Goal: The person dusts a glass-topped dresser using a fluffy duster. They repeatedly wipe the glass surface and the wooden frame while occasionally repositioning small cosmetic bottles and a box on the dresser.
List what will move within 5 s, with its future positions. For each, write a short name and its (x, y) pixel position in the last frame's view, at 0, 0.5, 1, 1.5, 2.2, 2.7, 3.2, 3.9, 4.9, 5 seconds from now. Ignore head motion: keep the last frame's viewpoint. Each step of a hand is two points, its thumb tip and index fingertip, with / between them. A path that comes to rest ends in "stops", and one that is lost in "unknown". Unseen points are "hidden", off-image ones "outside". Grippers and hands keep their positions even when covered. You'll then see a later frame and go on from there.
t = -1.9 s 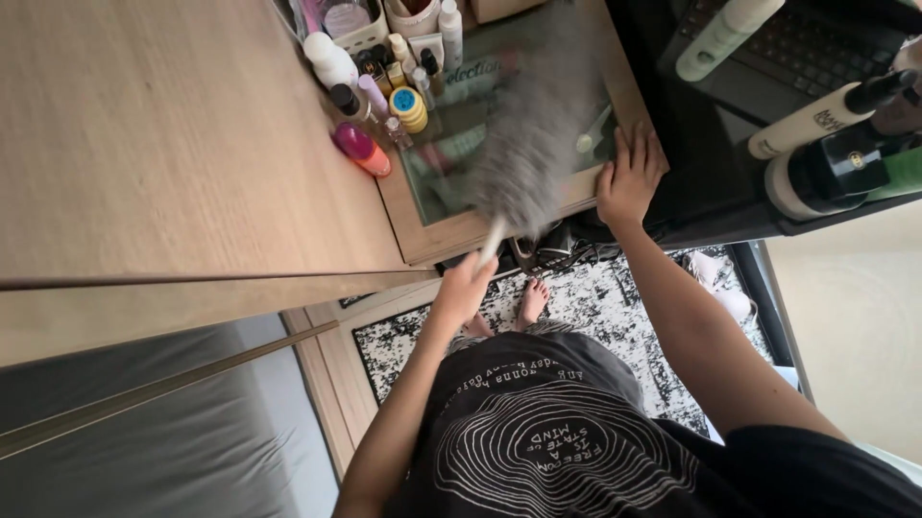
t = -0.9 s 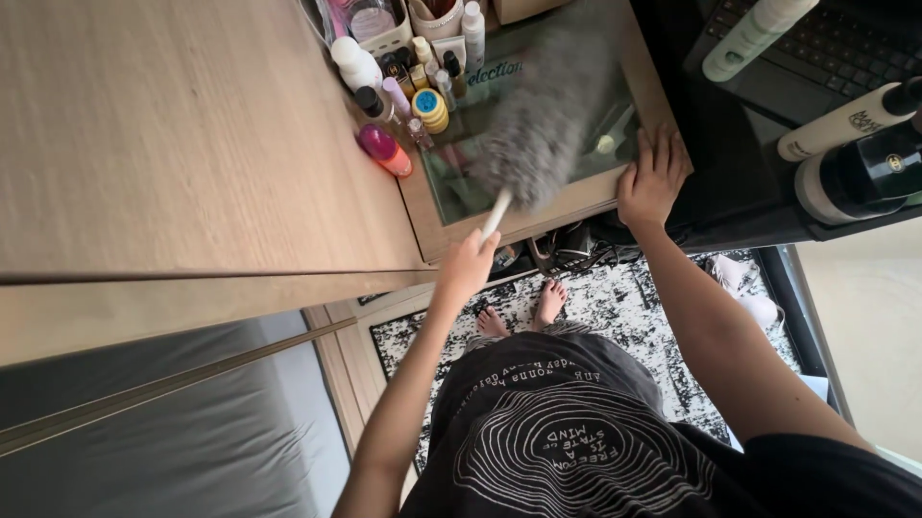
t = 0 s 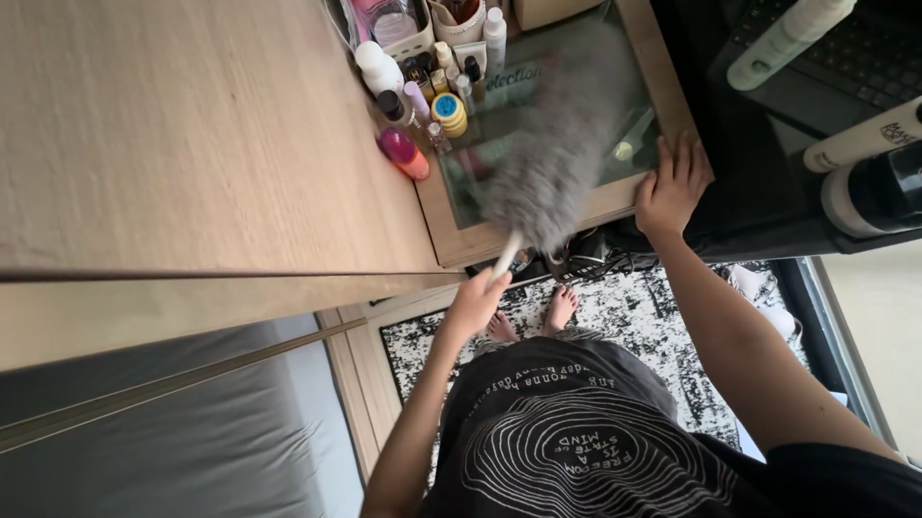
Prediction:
grey fluffy duster: (553, 155) (587, 188) (517, 171) (558, 176) (582, 112) (594, 174) (527, 174) (519, 169) (604, 162) (569, 131)
left hand: (511, 278)/(502, 282) (509, 292)/(495, 299) (477, 302)/(467, 310) (501, 292)/(490, 302) (548, 231)/(531, 231) (513, 274)/(496, 271) (483, 299)/(474, 307) (485, 300)/(475, 303) (524, 263)/(502, 262) (523, 247)/(505, 252)

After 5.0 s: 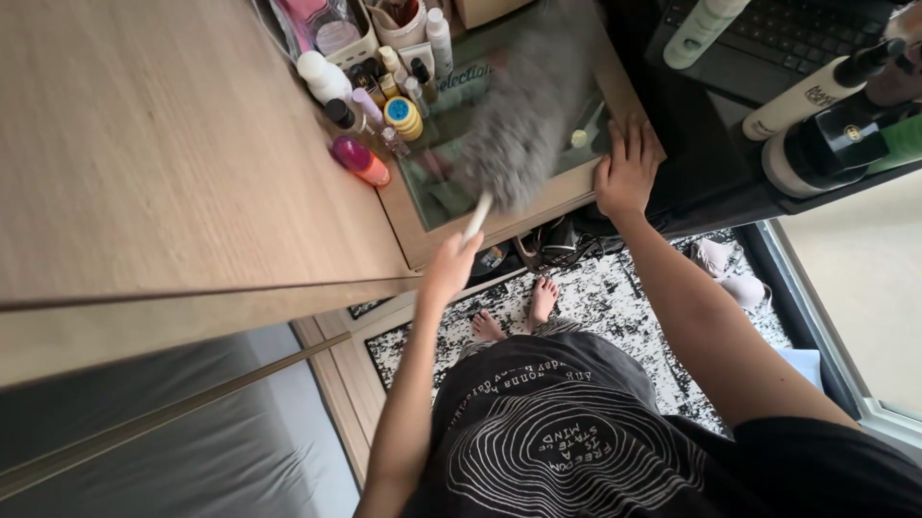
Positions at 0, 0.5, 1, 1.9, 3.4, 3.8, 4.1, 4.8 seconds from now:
grey fluffy duster: (521, 122) (497, 128) (498, 134) (475, 145) (548, 169) (509, 177) (489, 159) (487, 146)
left hand: (489, 241)/(474, 249) (480, 255)/(477, 275) (482, 268)/(482, 283) (463, 280)/(461, 297) (479, 277)/(463, 276) (468, 293)/(465, 306) (465, 289)/(462, 309) (468, 274)/(463, 286)

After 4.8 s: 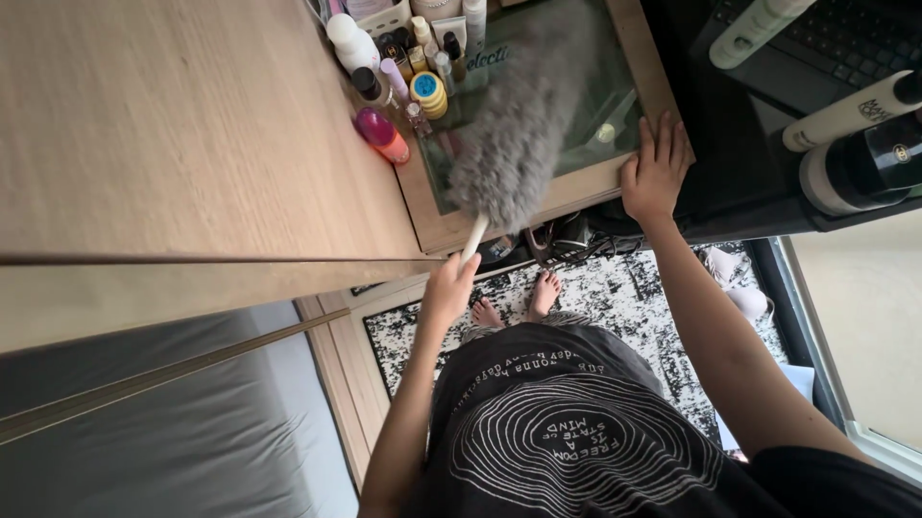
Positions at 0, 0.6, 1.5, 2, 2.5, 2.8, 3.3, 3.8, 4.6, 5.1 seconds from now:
grey fluffy duster: (516, 132) (550, 138) (554, 155) (551, 150) (532, 113) (546, 131) (519, 119) (548, 136) (523, 101) (565, 170)
left hand: (484, 262)/(475, 274) (502, 266)/(486, 270) (499, 270)/(486, 288) (501, 266)/(487, 284) (496, 251)/(483, 257) (493, 249)/(473, 252) (489, 256)/(474, 262) (498, 267)/(487, 267) (500, 233)/(484, 237) (490, 269)/(473, 268)
right hand: (635, 152)/(641, 119) (639, 72)/(627, 67) outside (472, 12)/outside (649, 133)/(643, 116) (647, 147)/(646, 120) stops

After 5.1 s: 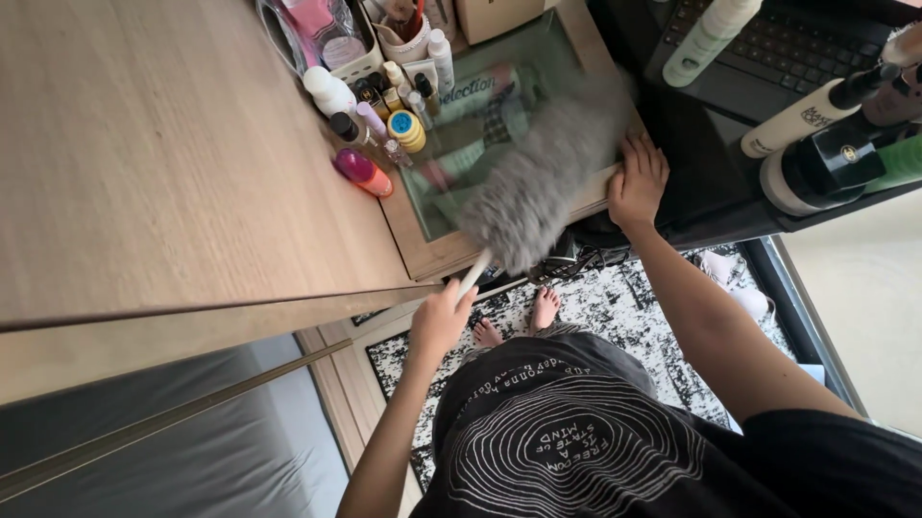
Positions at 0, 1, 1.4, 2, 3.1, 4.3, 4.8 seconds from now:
grey fluffy duster: (542, 187) (498, 156) (502, 169) (480, 150) (561, 187) (532, 170) (551, 166)
left hand: (477, 288)/(462, 289) (470, 286)/(460, 292) (469, 294)/(461, 307) (468, 283)/(464, 296) (489, 296)/(473, 296) (485, 280)/(474, 302) (496, 283)/(483, 303)

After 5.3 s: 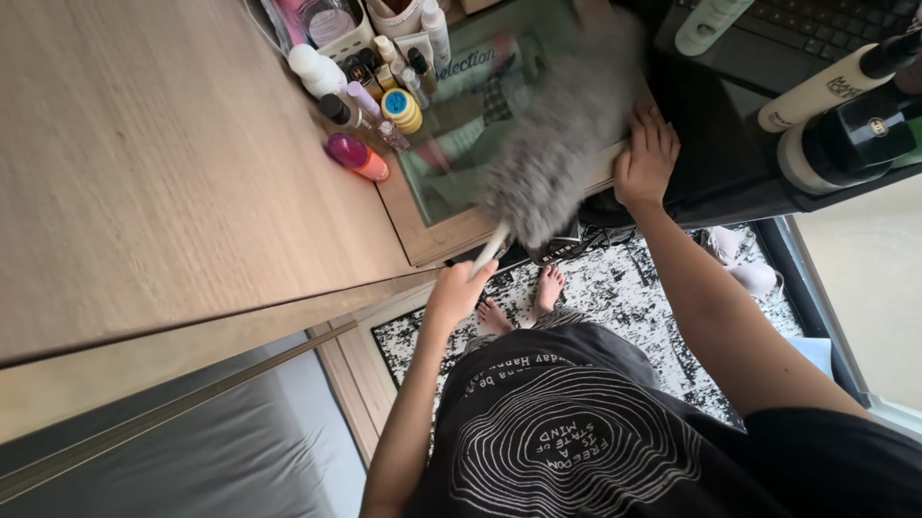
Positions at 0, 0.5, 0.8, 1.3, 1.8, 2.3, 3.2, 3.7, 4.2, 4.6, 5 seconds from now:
grey fluffy duster: (555, 144) (532, 161) (504, 127) (532, 148) (548, 165) (527, 153) (502, 129) (540, 155) (562, 173) (529, 148) (496, 123)
left hand: (500, 264)/(485, 285) (477, 278)/(467, 301) (486, 267)/(484, 293) (493, 277)/(486, 299) (489, 284)/(481, 304) (481, 277)/(474, 297) (473, 263)/(469, 286) (495, 278)/(490, 297) (487, 294)/(478, 308) (487, 281)/(480, 299) (482, 263)/(474, 283)

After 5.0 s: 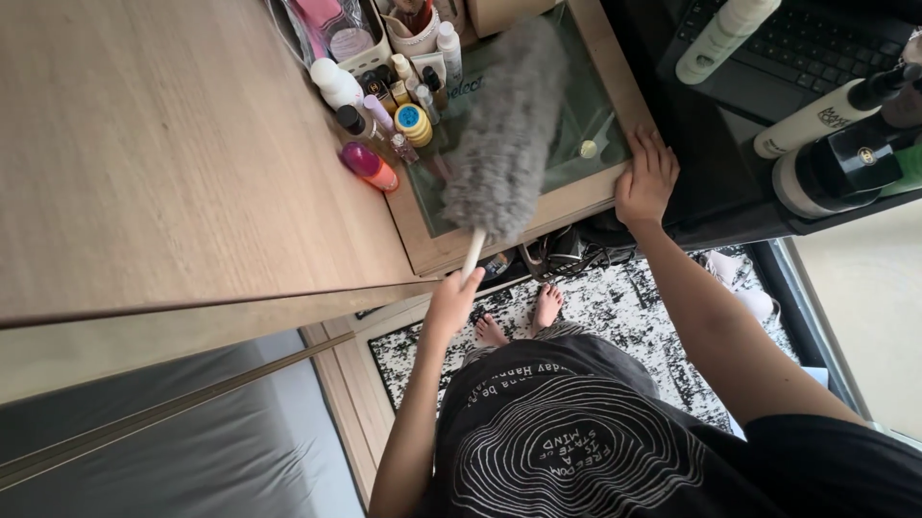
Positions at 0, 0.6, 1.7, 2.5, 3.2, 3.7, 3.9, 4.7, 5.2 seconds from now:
grey fluffy duster: (503, 141) (551, 177) (488, 168) (488, 209) (552, 171) (545, 167) (486, 133) (482, 152) (521, 182)
left hand: (485, 275)/(476, 295) (488, 287)/(477, 302) (466, 297)/(462, 318) (454, 334)/(448, 354) (495, 284)/(482, 304) (483, 278)/(477, 297) (479, 265)/(477, 286) (466, 286)/(463, 312) (480, 308)/(475, 328)

